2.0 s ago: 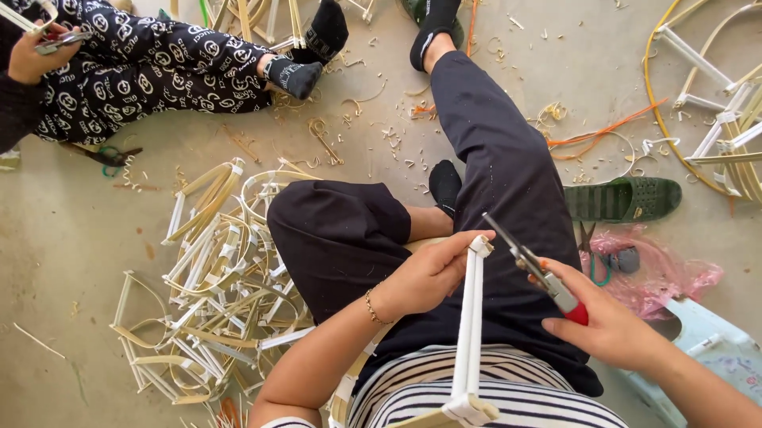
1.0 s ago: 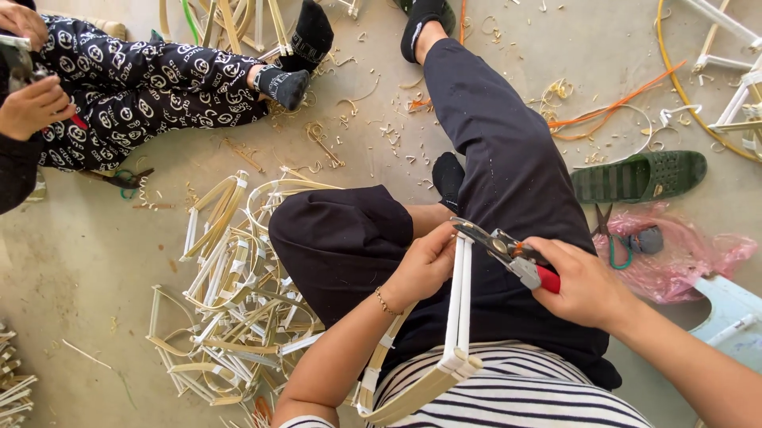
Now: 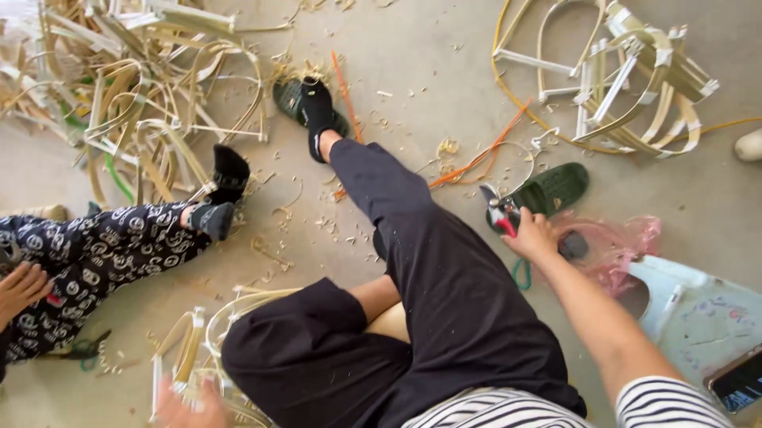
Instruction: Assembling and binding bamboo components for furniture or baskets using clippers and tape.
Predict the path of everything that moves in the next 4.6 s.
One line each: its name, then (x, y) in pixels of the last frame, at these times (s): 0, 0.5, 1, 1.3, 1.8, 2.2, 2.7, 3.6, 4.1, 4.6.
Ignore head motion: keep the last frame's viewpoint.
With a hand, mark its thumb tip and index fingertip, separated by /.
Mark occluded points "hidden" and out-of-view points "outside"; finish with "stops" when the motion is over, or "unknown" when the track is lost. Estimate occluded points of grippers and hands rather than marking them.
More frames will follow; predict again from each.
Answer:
red-handled pruning shears: (500, 214) (493, 226) (493, 226) (493, 226) (493, 226) (493, 226) (493, 226) (475, 326) (462, 337) (456, 278)
U-shaped bamboo frame with white crossbar: (619, 77) (609, 77) (406, 272) (426, 279) (419, 303) (398, 327) (319, 356) (438, 407) (438, 421) (415, 422)
left hand: (209, 387)/(187, 376) (291, 323)/(270, 313) (321, 284)/(345, 286) (332, 301)/(353, 309) (328, 298)/(335, 298) (315, 286)/(318, 270) (356, 269)/(364, 261) (411, 318)/(420, 304) (401, 334)/(410, 326) (379, 323)/(387, 307)
right hand: (503, 235)/(525, 202) (589, 98)/(582, 100) (441, 333)/(426, 307) (477, 239)/(453, 234) (474, 326)/(457, 300) (459, 363)/(442, 332) (501, 262)/(533, 228) (514, 372)/(468, 306) (503, 380)/(458, 313) (475, 318)/(465, 293)

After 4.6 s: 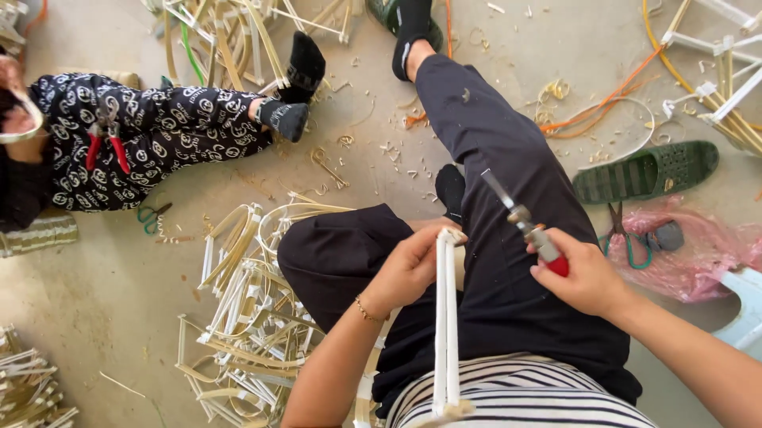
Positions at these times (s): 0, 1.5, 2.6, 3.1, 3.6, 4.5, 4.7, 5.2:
red-handled pruning shears: (529, 228) (610, 189) stops
U-shaped bamboo frame with white crossbar: (443, 345) (499, 178) hidden hidden hidden (232, 314) stops
U-shaped bamboo frame with white crossbar: hidden hidden outside outside (731, 32) (494, 230) (480, 240) (520, 207)
left hand: (440, 244)/(454, 231) (412, 157)/(406, 127) unknown
right hand: (534, 274)/(532, 246) (584, 233)/(557, 191) (701, 138)/(710, 127) outside (709, 145)/(702, 128) (553, 292)/(540, 253) (531, 315)/(521, 271) (578, 247)/(568, 210)

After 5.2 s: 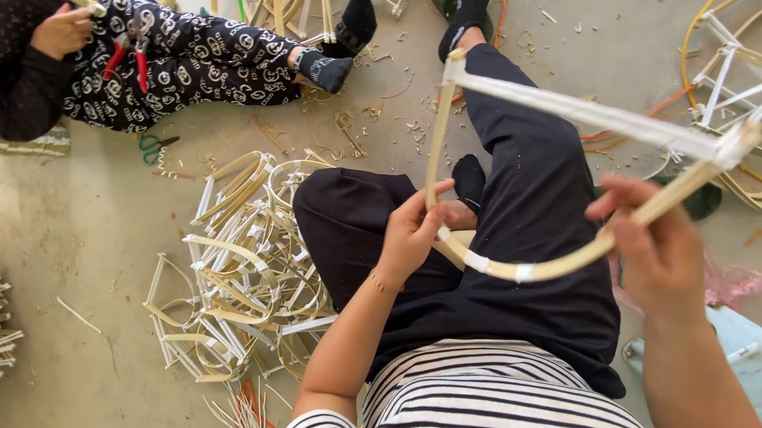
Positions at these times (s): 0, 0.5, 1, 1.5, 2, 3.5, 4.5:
U-shaped bamboo frame with white crossbar: (571, 166) (615, 214) (593, 198) (618, 241) (640, 228) (684, 207) (641, 164)
gray sanding pad: (655, 262) (655, 262) (655, 262) (655, 262) (655, 262) (621, 269) (546, 200)
left hand: (446, 210)/(452, 186) (473, 271)/(482, 227) (459, 242)/(459, 210) (491, 243)/(506, 234) (513, 256)/(524, 248) (535, 234)/(548, 219) (522, 236)/(539, 228)
right hand: (602, 232)/(597, 196) (614, 199)/(598, 170) (603, 209)/(580, 185) (597, 205)/(573, 182) (652, 177)/(681, 148) (613, 259)/(645, 268) (588, 218)/(577, 193)

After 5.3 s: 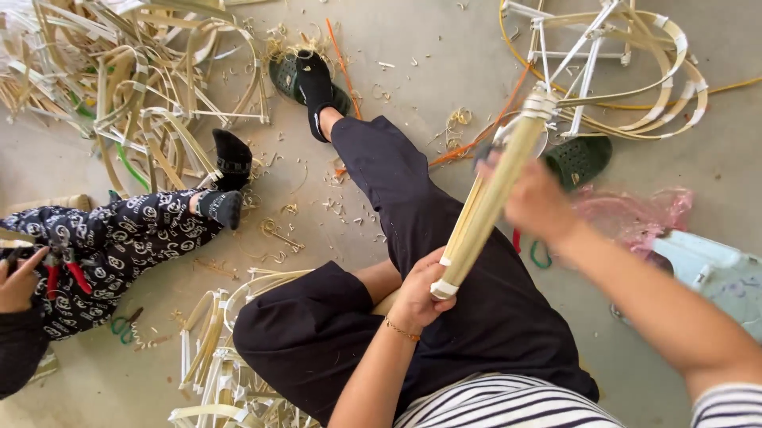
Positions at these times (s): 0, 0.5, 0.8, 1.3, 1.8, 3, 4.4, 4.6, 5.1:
U-shaped bamboo frame with white crossbar: (494, 190) (506, 198) (419, 165) (471, 191) (458, 194) (502, 166) (480, 293) (489, 288) (467, 294)
gray sanding pad: (486, 155) (461, 204) (494, 222) (435, 262) hidden (493, 227) (466, 230) (465, 233) (460, 235)
left hand: (448, 259)/(459, 247) (450, 265)/(461, 246) (369, 244)/(362, 217) (431, 299)/(439, 281) (425, 303)/(430, 293) (427, 279)/(427, 258) (450, 268)/(452, 250) (453, 265)/(456, 239) (450, 263)/(454, 236)
right hand: (494, 198)/(475, 185) (491, 230)/(462, 220) (505, 245)/(481, 235) (462, 270)/(440, 259) (483, 244)/(457, 232) (475, 237)/(469, 222) (448, 247)/(459, 210) (448, 241)/(460, 200) (447, 245)/(447, 218)

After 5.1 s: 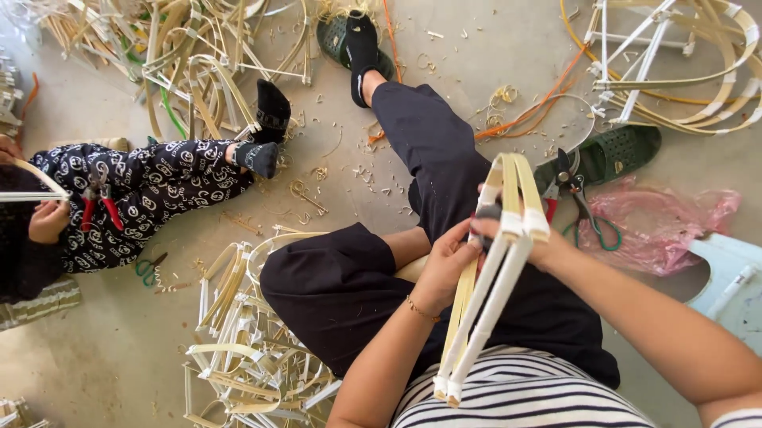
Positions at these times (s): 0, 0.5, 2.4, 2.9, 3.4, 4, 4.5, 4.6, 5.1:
U-shaped bamboo frame with white crossbar: (491, 273) (480, 274) outside hidden hidden hidden hidden hidden hidden
U-shaped bamboo frame with white crossbar: (667, 45) (667, 45) (667, 45) (667, 45) (656, 52) (447, 243) (424, 266) (431, 297) (437, 321)
gray sanding pad: (487, 219) (512, 200) hidden hidden hidden hidden hidden hidden hidden
right hand: (478, 222)/(480, 197) (483, 218)/(489, 177) outside (635, 147)/(657, 118) (612, 116)/(627, 106) (510, 368)/(489, 367) (469, 399)/(466, 399) (471, 404)/(469, 405) outside/(461, 417)

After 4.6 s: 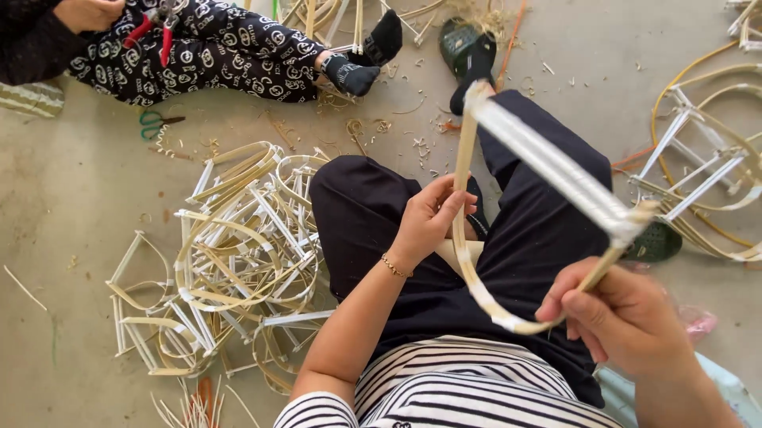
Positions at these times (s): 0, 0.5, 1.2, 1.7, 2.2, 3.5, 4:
U-shaped bamboo frame with white crossbar: (542, 214) (530, 243) (604, 196) (465, 208) (460, 273) (507, 180) (528, 190)
left hand: (461, 194)/(470, 176) (473, 203)/(488, 197) (508, 212)/(514, 173) (450, 131)/(455, 140) (496, 225)/(502, 240) (459, 143)/(463, 132) (483, 167)/(475, 120)
right hand: (574, 293)/(563, 298) (558, 321)/(545, 309) (607, 230)/(595, 212) (546, 264)/(548, 222) (514, 211)/(533, 179) (566, 196)/(551, 171) (560, 202)/(545, 192)

